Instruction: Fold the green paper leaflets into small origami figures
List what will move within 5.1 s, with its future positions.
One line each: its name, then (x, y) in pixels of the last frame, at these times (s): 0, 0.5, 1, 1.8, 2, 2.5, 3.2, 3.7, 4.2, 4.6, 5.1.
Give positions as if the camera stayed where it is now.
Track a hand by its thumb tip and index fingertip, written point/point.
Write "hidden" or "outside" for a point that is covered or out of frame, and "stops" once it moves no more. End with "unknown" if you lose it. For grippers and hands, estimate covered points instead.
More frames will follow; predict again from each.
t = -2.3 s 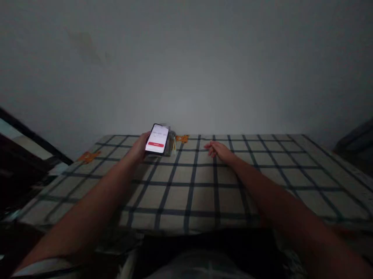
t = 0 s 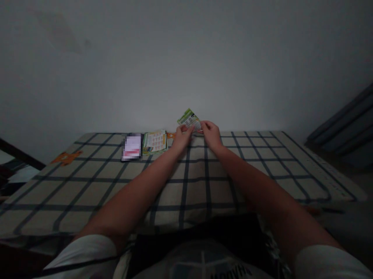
small green and white leaflet: (191, 122) (197, 133) (197, 135) stops
left hand: (193, 126)/(187, 126) (201, 134)/(197, 133) (201, 138)/(196, 133) (201, 137)/(197, 136) (200, 135)/(197, 135) (196, 132)/(195, 134) (196, 132)/(194, 132) (195, 131)/(193, 134) (195, 131)/(193, 132) (195, 131)/(194, 133) (198, 135)/(198, 139)
right hand: (200, 122)/(198, 125) (202, 133)/(202, 137) (203, 135)/(204, 134) (204, 135)/(203, 136) stops

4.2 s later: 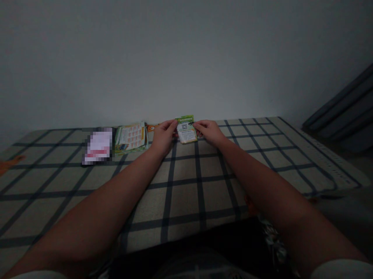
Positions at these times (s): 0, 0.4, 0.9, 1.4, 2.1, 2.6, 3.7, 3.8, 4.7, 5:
small green and white leaflet: (186, 129) (186, 130) (186, 128) (187, 127) (189, 124) (187, 123) (189, 120) (188, 119) (191, 120) (188, 123)
left hand: (180, 120)/(179, 122) (179, 120)/(179, 123) (185, 126)/(185, 131) unknown
right hand: (193, 125)/(191, 128) (193, 124)/(192, 128) (194, 123)/(193, 126) (195, 123)/(194, 125) (195, 123)/(195, 125) (193, 124)/(192, 126) (195, 123)/(195, 124) stops

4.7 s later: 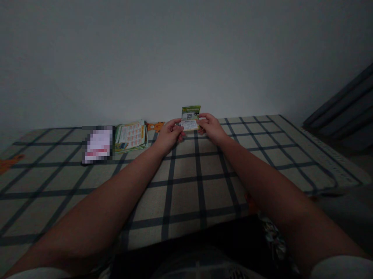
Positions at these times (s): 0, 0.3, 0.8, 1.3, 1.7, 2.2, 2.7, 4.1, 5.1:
small green and white leaflet: (191, 119) (189, 121) (188, 125) (187, 126) (188, 128) (188, 130) (188, 130) (187, 131) (191, 125)
left hand: (185, 128)/(183, 121) (182, 125)/(181, 120) (182, 126)/(182, 121) (182, 123)/(181, 122) (181, 125)/(182, 123) (182, 125)/(185, 124) (182, 122)/(183, 119) (179, 121)/(181, 119) (184, 129)/(187, 124)
right hand: (195, 121)/(197, 119) (195, 124)/(196, 121) (196, 125)/(195, 122) (195, 125)/(195, 123) (196, 125)/(195, 124) (194, 127)/(194, 125) (194, 127)/(194, 125) (194, 129)/(193, 126) (197, 122)/(198, 120)

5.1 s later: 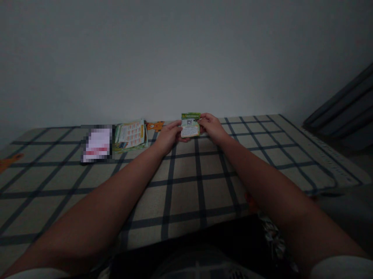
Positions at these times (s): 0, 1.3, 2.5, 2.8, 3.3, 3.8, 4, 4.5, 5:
small green and white leaflet: (191, 125) (191, 121) (188, 124) (189, 121) (188, 123) (183, 121) (182, 121) (188, 122) (188, 123)
left hand: (184, 129)/(187, 123) (182, 129)/(186, 122) (182, 128)/(186, 124) (182, 127)/(185, 121) (182, 128)/(186, 124) (179, 121)/(180, 120) (178, 121)/(179, 120) (185, 121)/(185, 122) (187, 124)/(186, 125)
right hand: (197, 121)/(198, 119) (197, 121)/(198, 121) (195, 124)/(195, 123) (195, 123)/(194, 122) (195, 124)/(195, 123) (194, 123)/(191, 117) (191, 128)/(188, 122) (192, 121)/(195, 125) (191, 122)/(196, 117)

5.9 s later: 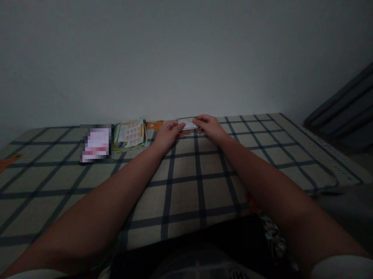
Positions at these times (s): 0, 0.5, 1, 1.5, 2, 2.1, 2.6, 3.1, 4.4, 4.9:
right hand: (191, 120)/(195, 124) (191, 121)/(195, 123) (191, 121)/(194, 123) (192, 123)/(194, 123) (189, 125)/(189, 125) (189, 126)/(190, 125) (190, 127)/(190, 127) (188, 128)/(192, 129) (191, 118)/(197, 122) (190, 121)/(195, 121)

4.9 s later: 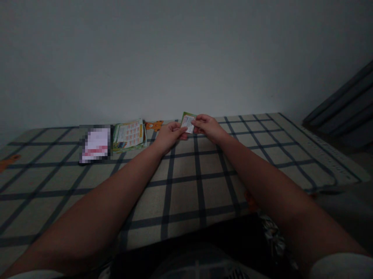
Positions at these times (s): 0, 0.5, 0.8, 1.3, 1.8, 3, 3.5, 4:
small green and white leaflet: (188, 122) (189, 120) (189, 121) (187, 120) (187, 120) (190, 125) (192, 127) (192, 130)

